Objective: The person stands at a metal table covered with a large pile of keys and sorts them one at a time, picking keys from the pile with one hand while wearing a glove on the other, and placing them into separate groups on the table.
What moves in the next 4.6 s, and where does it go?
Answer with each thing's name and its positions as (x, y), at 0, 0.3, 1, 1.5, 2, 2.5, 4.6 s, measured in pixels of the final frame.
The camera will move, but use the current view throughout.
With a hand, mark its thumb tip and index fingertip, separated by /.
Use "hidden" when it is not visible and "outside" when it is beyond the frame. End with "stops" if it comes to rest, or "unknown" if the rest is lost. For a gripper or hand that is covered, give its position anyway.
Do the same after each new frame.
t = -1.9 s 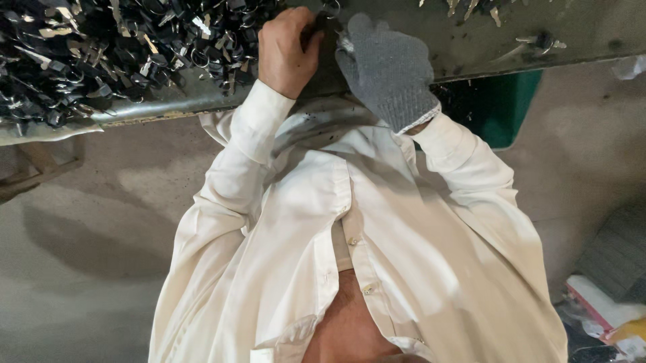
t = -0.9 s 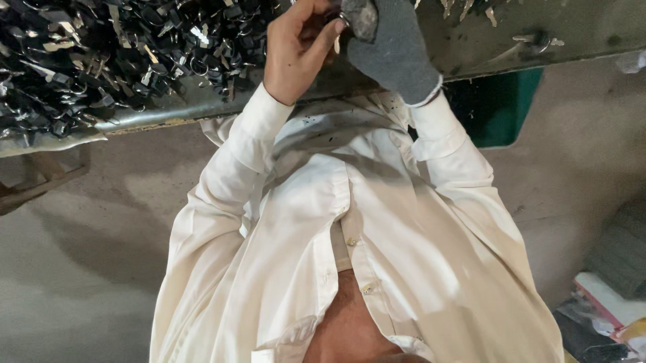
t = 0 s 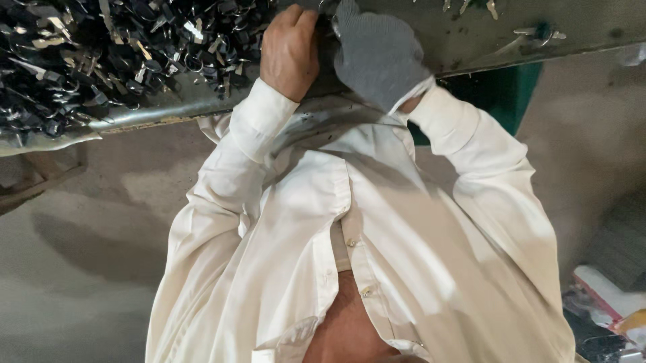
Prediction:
small knife with tape-wrapped handle: (337, 27) (340, 31) (342, 28) (341, 37) (338, 29) (335, 38) outside
left hand: (309, 34)/(313, 14) (308, 40)/(311, 21) (314, 40)/(314, 28) (312, 44)/(307, 9) (310, 47)/(314, 25) (311, 43)/(317, 8) unknown
right hand: (346, 44)/(357, 12) (335, 40)/(349, 28) (338, 38)/(350, 18) (337, 46)/(351, 25) (343, 37)/(350, 4) (332, 49)/(342, 27) (361, 11)/outside

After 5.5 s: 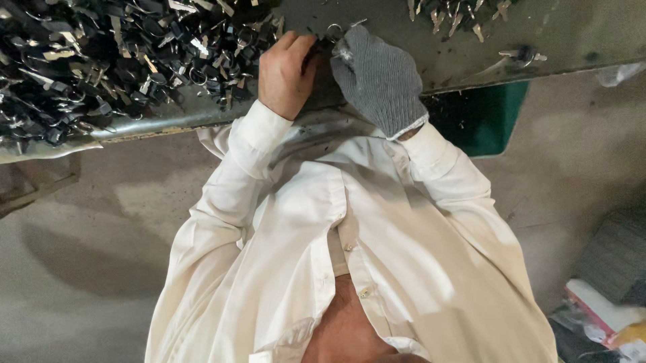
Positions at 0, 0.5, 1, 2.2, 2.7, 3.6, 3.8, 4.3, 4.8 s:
small knife with tape-wrapped handle: (342, 50) (343, 52) (338, 50) (363, 43) (362, 42) (341, 55) (340, 59) (343, 56) (341, 52)
left hand: (316, 57)/(312, 42) (314, 61)/(315, 42) (313, 56)/(310, 39) (321, 60)/(329, 30) (325, 55)/(322, 42) stops
right hand: (334, 59)/(350, 44) (336, 56)/(356, 44) (329, 58)/(349, 44) (342, 58)/(361, 27) (356, 51)/(373, 22) (334, 66)/(351, 48) (334, 62)/(351, 45) stops

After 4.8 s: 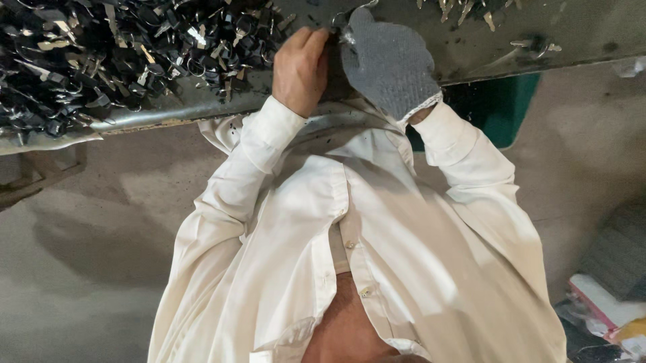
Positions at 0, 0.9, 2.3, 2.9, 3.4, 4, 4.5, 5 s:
small knife with tape-wrapped handle: (347, 36) (395, 18) (343, 47) (345, 54) (345, 56) (347, 53) (354, 56) (368, 46)
black-headed keys on a ring: hidden (360, 25) (336, 19) (333, 35) (328, 37) (329, 27) (332, 37) (347, 55)
left hand: (322, 52)/(326, 28) (322, 53)/(329, 25) (319, 48)/(320, 32) (314, 56)/(322, 36) (316, 63)/(318, 45) (314, 59)/(323, 24) (329, 60)/(327, 29) (326, 67)/(337, 38)
right hand: (343, 46)/(361, 28) (378, 33)/(400, 8) (341, 59)/(356, 41) (349, 65)/(361, 37) (339, 62)/(357, 50) (340, 63)/(355, 43) (335, 68)/(352, 48) (351, 73)/(377, 23)

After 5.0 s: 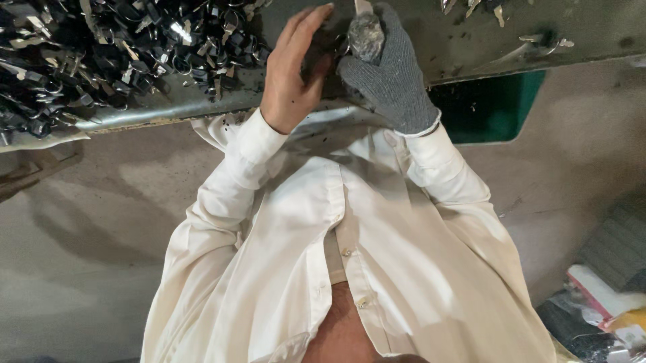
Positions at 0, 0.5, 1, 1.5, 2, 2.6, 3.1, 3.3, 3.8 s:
small knife with tape-wrapped handle: (365, 35) (349, 44) (348, 37) (345, 35) outside outside (366, 15) (367, 29) (380, 9)
black-headed keys on a ring: (341, 46) (330, 21) (327, 9) (324, 23) hidden hidden hidden hidden hidden
black-headed keys on a ring: hidden hidden hidden hidden hidden hidden (307, 2) (339, 31) (350, 12)
left hand: (319, 60)/(330, 28) (319, 49)/(316, 31) (315, 48)/(319, 19) (328, 40)/(332, 5) (289, 17)/outside outside outside (339, 33)/(341, 12) (332, 31)/(334, 10)
right hand: (347, 65)/(375, 10) (342, 53)/(361, 30) (342, 49)/(360, 29) (336, 45)/(349, 12) (375, 3)/outside (374, 13)/outside (341, 38)/outside (342, 50)/(365, 1) (366, 22)/outside

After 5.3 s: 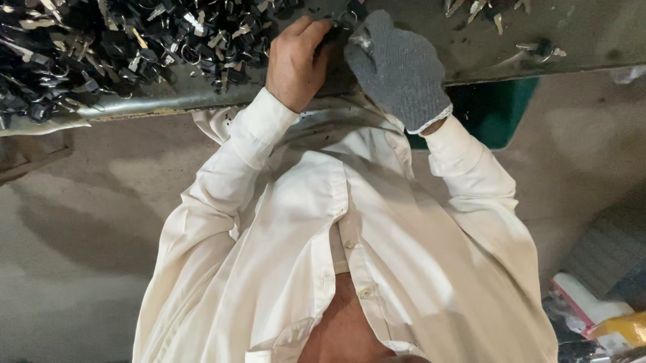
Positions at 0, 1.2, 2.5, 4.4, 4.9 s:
small knife with tape-wrapped handle: (360, 39) (357, 44) (356, 47) (354, 40) (388, 35)
black-headed keys on a ring: (345, 20) (332, 45) hidden hidden hidden
left hand: (325, 47)/(327, 27) (341, 36)/(337, 40) unknown
right hand: (348, 51)/(369, 36) (346, 57)/(357, 43) (361, 61)/(363, 48) (351, 51)/(359, 49) (365, 37)/(382, 44)

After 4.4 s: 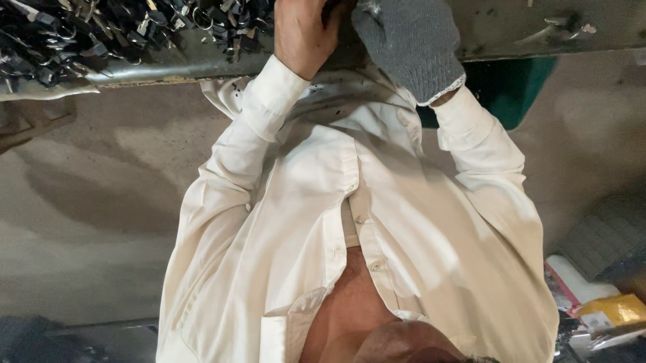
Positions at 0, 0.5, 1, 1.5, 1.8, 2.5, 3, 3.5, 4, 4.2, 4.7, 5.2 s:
small knife with tape-wrapped handle: (369, 7) (405, 2) (372, 8) (366, 11) (356, 6) (361, 20) (376, 12) outside (368, 3) outside (359, 14) (371, 15)
black-headed keys on a ring: hidden hidden hidden hidden hidden outside outside (365, 4) outside outside outside outside
right hand: (367, 19)/(374, 17) (381, 4)/(398, 12) (368, 16)/(378, 12) (367, 24)/(372, 16) (364, 16)/(370, 8) (354, 33)/(367, 11) (359, 27)/outside (375, 25)/outside (361, 14)/outside (359, 10)/outside (355, 23)/outside (359, 30)/(377, 2)

